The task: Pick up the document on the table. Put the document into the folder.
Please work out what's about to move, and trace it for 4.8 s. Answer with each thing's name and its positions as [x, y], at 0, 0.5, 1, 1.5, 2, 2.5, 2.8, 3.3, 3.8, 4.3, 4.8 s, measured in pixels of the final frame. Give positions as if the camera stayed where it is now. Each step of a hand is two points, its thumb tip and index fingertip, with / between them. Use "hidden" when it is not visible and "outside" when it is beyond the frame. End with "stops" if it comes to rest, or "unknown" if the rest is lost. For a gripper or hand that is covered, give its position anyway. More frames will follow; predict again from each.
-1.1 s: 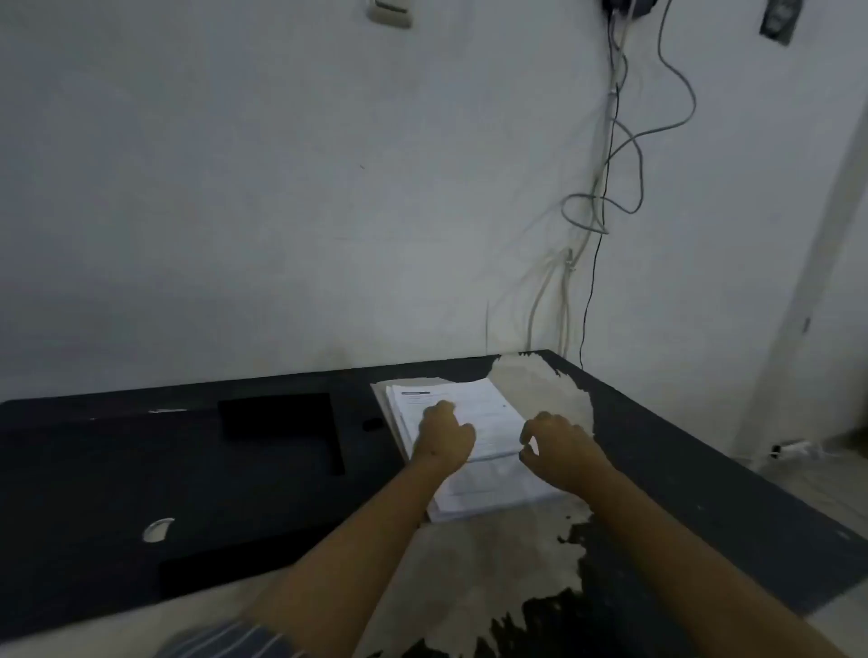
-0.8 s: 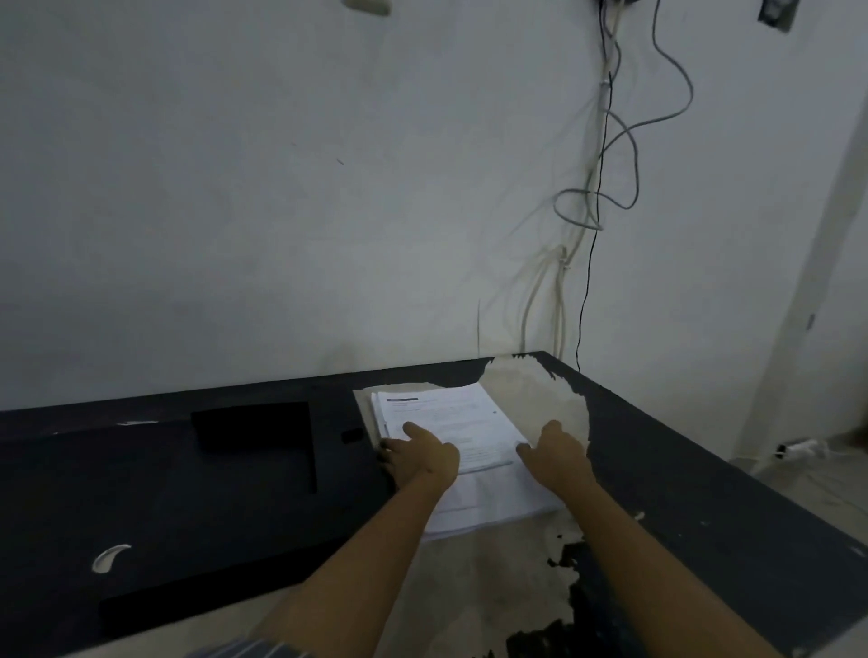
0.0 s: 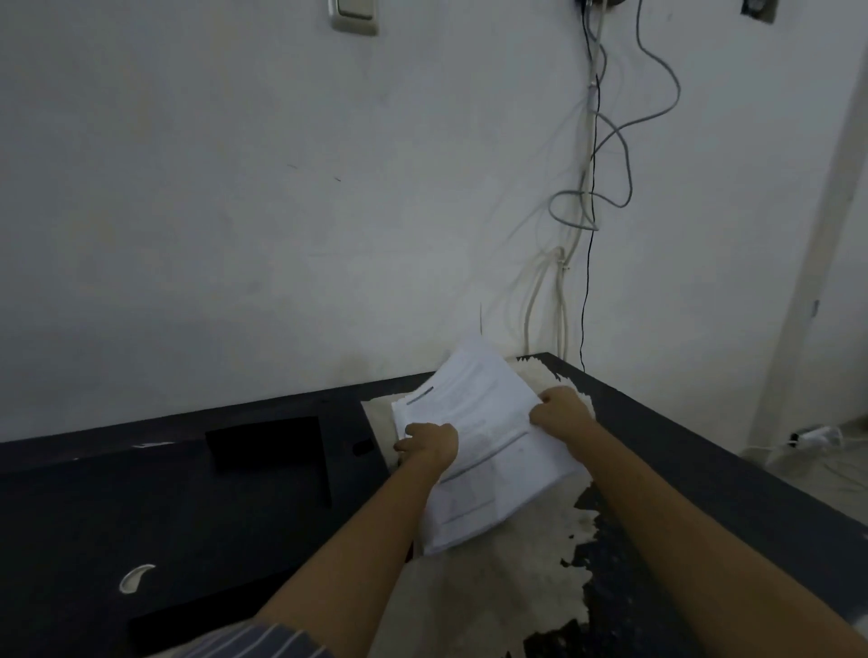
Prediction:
white printed paper document: [486, 442] [446, 354] [180, 377] outside [52, 553] [92, 547] [96, 545] [128, 537] [135, 534] [261, 499] [301, 492]
left hand: [442, 433]/[410, 436] [365, 346]/[354, 369] [65, 385]/[70, 373] outside outside outside outside [9, 534]/[7, 517] [16, 549]/[13, 537] [144, 507]/[149, 513] [204, 507]/[189, 520]
right hand: [541, 419]/[535, 425] [515, 331]/[507, 326] [264, 371]/[272, 366] [77, 517]/[68, 535] [261, 463]/[285, 453] [298, 459]/[329, 435] [323, 459]/[366, 440] [324, 462]/[371, 439] [321, 465]/[369, 439] [330, 456]/[369, 442] [329, 453]/[366, 441]

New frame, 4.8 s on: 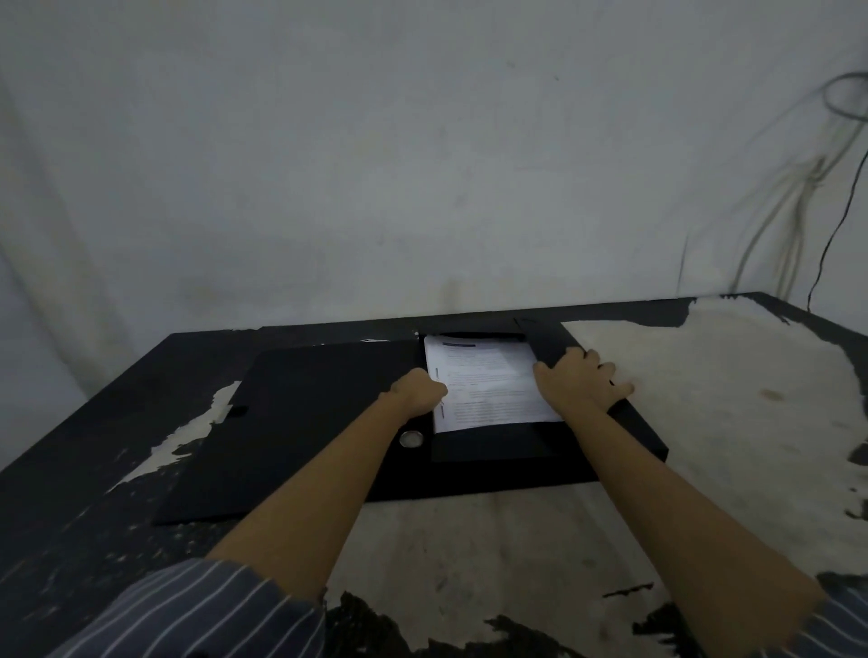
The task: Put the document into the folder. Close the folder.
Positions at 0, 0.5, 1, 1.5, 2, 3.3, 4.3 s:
white printed paper document: [499, 399] [499, 395] [519, 387] [519, 387] [519, 387] [519, 387] hidden
black box folder: [427, 414] [427, 414] [427, 414] [427, 414] [424, 410] [522, 376] [517, 402]
left hand: [438, 395]/[433, 402] [452, 382]/[426, 386] [277, 420]/[264, 405] [232, 432]/[213, 433] [215, 421]/[191, 421] [542, 334]/[537, 298] [562, 398]/[559, 375]
right hand: [544, 365]/[574, 360] [532, 371]/[561, 353] [325, 430]/[343, 394] [247, 509]/[267, 461] [255, 490]/[280, 497] [565, 344]/[581, 292] [574, 376]/[574, 372]

